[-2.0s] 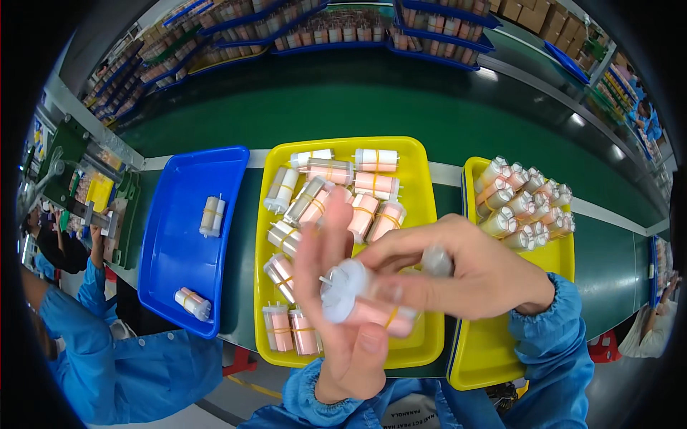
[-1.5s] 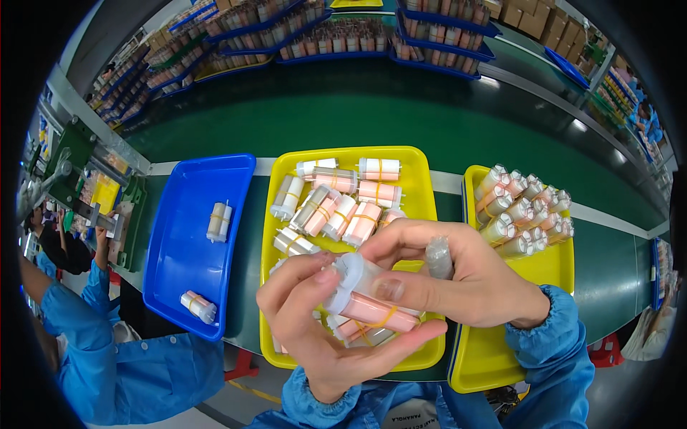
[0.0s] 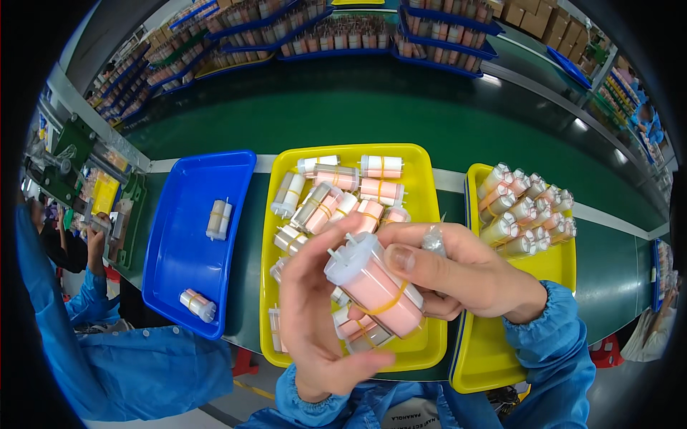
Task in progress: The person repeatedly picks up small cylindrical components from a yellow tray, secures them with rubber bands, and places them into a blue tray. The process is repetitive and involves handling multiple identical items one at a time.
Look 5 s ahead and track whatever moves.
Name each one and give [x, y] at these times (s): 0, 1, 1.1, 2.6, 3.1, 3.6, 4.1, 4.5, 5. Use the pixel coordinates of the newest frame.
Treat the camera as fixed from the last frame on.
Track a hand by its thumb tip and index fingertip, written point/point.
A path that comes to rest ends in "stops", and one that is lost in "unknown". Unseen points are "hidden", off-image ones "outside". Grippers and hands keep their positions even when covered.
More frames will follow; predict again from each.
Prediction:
rubber-banded bundle of three tubes: [375, 285] [366, 281] [368, 284] [369, 276] [357, 299] [428, 332] [427, 328] [423, 327] [423, 324]
small plastic-wrapped pointed tool: [434, 242] [418, 249] [414, 247] [429, 259] [460, 269] [470, 318] [465, 313] [466, 312] [462, 307]
left hand: [410, 344]/[324, 227] [408, 312]/[323, 246] [408, 315]/[323, 248] [409, 318]/[311, 248] [366, 308]/[361, 255] [452, 348]/[450, 290] [451, 341]/[448, 286] [451, 342]/[445, 281] [450, 338]/[447, 279]
right hand: [401, 256]/[364, 274] [377, 261]/[359, 250] [379, 260]/[358, 252] [387, 272]/[358, 275] [434, 272]/[427, 274] [610, 205]/[580, 291] [618, 230]/[563, 321] [608, 204]/[577, 290] [588, 187]/[567, 275]

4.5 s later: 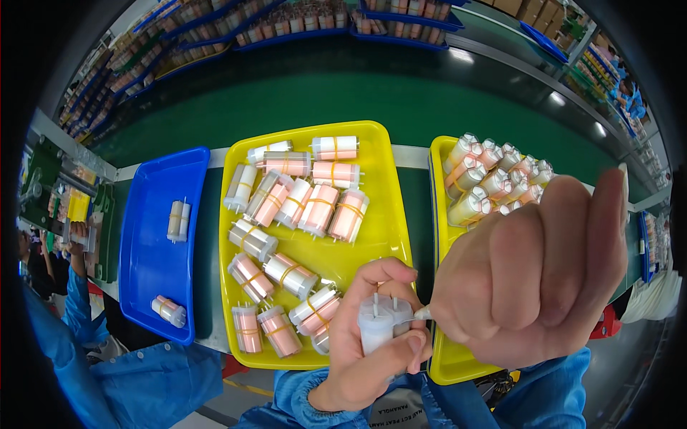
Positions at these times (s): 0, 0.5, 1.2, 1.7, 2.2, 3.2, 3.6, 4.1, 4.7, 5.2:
rubber-banded bundle of three tubes: [384, 324] [385, 319] [373, 318] [342, 316] [276, 327] [271, 313] [280, 307] [302, 316] [286, 289] [299, 290]
small plastic-wrapped pointed tool: [423, 313] [418, 307] [413, 295] [409, 284] [344, 338] [347, 322] [332, 306] [366, 322] [354, 312] [365, 311]
left hand: [418, 339]/[407, 270] [417, 335]/[409, 267] [411, 322]/[380, 265] [379, 318]/[359, 237] [285, 330]/[279, 233] [268, 324]/[286, 255] [241, 308]/[306, 256] [264, 308]/[332, 249] [294, 290]/[275, 214] [298, 309]/[278, 226]
right hand: [602, 172]/[567, 285] [574, 152]/[552, 264] [560, 177]/[530, 220] [571, 96]/[531, 211] [315, 366]/[265, 292] [312, 358]/[266, 261] [322, 325]/[287, 251] [327, 350]/[317, 276] [327, 321]/[284, 253] [323, 325]/[286, 247]

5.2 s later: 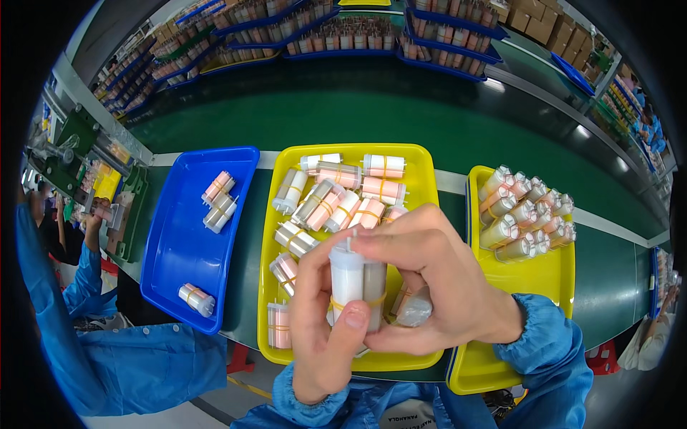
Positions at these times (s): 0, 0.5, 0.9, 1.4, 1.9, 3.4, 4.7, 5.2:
rubber-banded bundle of three tubes: [357, 287] [343, 275] [334, 275] [331, 261] [335, 267] [367, 287] [323, 260] [354, 281]
small plastic-wrapped pointed tool: [414, 309] [400, 270] [405, 284] [409, 275] [400, 262] [429, 311] [404, 270] [417, 240]
left hand: [357, 302]/[339, 230] [366, 292]/[330, 232] [361, 296]/[316, 235] [339, 278]/[315, 236] [328, 272]/[327, 231] [364, 299]/[357, 250] [333, 288]/[300, 220] [366, 304]/[329, 261]
right hand: [369, 323]/[359, 247] [373, 292]/[357, 224] [364, 304]/[347, 237] [361, 306]/[362, 253] [361, 303]/[361, 221] [379, 326]/[368, 241] [359, 293]/[356, 211] [380, 257]/[355, 235]

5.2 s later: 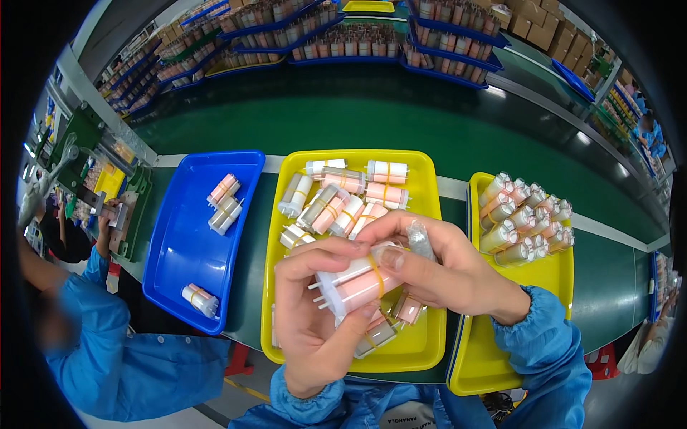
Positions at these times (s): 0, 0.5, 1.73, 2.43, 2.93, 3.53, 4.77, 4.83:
rubber-banded bundle of three tubes: [359, 282] [399, 253] [574, 255] [550, 252] hidden hidden [544, 250] [544, 250]
rubber-banded bundle of three tubes: [409, 307] [409, 307] [444, 307] [433, 281] [425, 276] [407, 273] [376, 274] [376, 274]
small plastic-wrapped pointed tool: [420, 242] [440, 261] [600, 264] [559, 262] [554, 303] [467, 253] [432, 266] [432, 266]
left hand: [370, 305]/[335, 262] [363, 313]/[320, 254] [437, 335]/[442, 276] [423, 309]/[377, 233] [422, 302]/[399, 236] [421, 318]/[362, 288] [415, 314]/[366, 306] [414, 314]/[366, 304]
right hand: [384, 258]/[360, 237] [414, 196]/[402, 253] [568, 272]/[581, 237] [543, 262]/[564, 242] [507, 303]/[519, 249] [415, 302]/[409, 236] [393, 314]/[368, 263] [392, 313]/[366, 261]

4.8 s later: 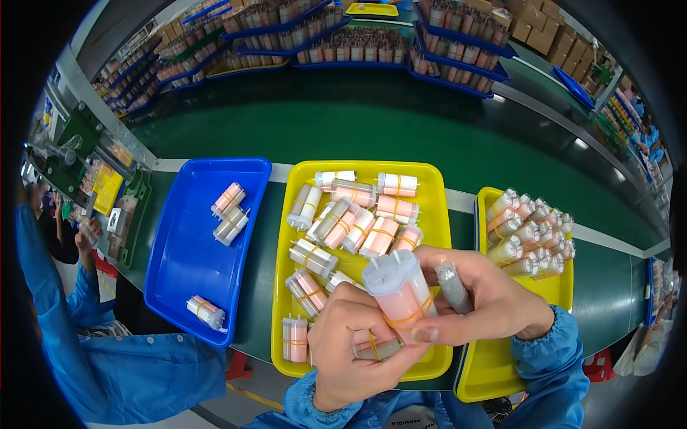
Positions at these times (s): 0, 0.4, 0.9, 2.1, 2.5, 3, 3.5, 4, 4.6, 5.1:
rubber-banded bundle of three tubes: [400, 296] [399, 305] [412, 312] [397, 287] [399, 271] [393, 278] [405, 299] [402, 326] [401, 333] [401, 342]
small plastic-wrapped pointed tool: [453, 287] [452, 296] [459, 299] [439, 273] [451, 305] [432, 280] [451, 295] [444, 314] [442, 320] [447, 328]
left hand: [431, 330]/[389, 324] [430, 341]/[383, 338] [430, 344]/[399, 341] [413, 334]/[375, 342] [403, 316]/[363, 324] [394, 318]/[355, 324] [428, 361]/[314, 301] [431, 361]/[353, 339] [430, 363]/[334, 329] [429, 366]/[317, 369]
right hand: [416, 333]/[388, 282] [415, 346]/[392, 302] [428, 351]/[397, 302] [415, 298]/[396, 307] [418, 248]/[397, 301] [399, 293]/[375, 277] [413, 339]/[388, 289] [415, 366]/[392, 314] [424, 380]/[393, 325] [428, 387]/[385, 330]

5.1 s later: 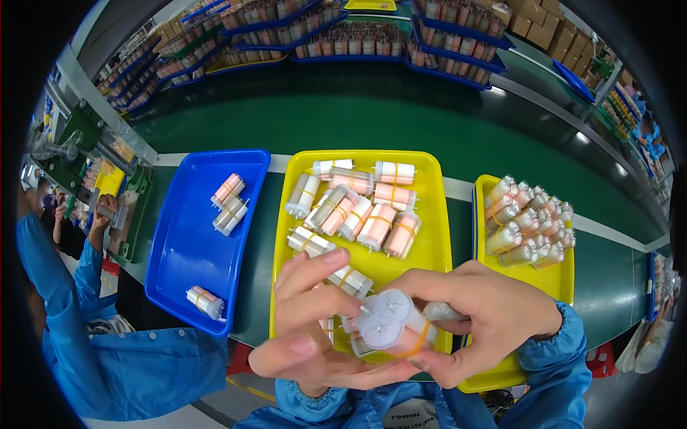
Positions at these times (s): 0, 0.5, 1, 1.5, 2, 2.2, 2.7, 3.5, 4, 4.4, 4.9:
rubber-banded bundle of three tubes: [395, 324] [393, 317] [394, 316] [382, 290] [332, 266] [347, 273] [348, 284] [364, 309] [385, 305] [525, 251] [562, 265]
small plastic-wrapped pointed tool: [442, 311] [440, 307] [442, 306] [434, 289] [472, 258] [485, 248] [500, 239] [416, 284] [437, 286] [535, 266] [570, 272]
left hand: [426, 351]/[305, 345] [435, 349]/[257, 329] [428, 353]/[274, 296] [385, 351]/[324, 235] [304, 270]/[342, 222] [295, 268]/[357, 230] [292, 269]/[372, 246] [291, 278]/[334, 267] [386, 321]/[378, 300] [378, 322]/[377, 291] [378, 319]/[375, 297]
right hand: [424, 373]/[379, 312] [422, 367]/[392, 308] [414, 361]/[393, 304] [392, 338]/[388, 277] [416, 293]/[416, 218] [439, 258]/[431, 203] [461, 242]/[443, 202] [378, 346]/[374, 289] [396, 318]/[374, 272] [522, 289]/[538, 235] [561, 276]/[568, 258]

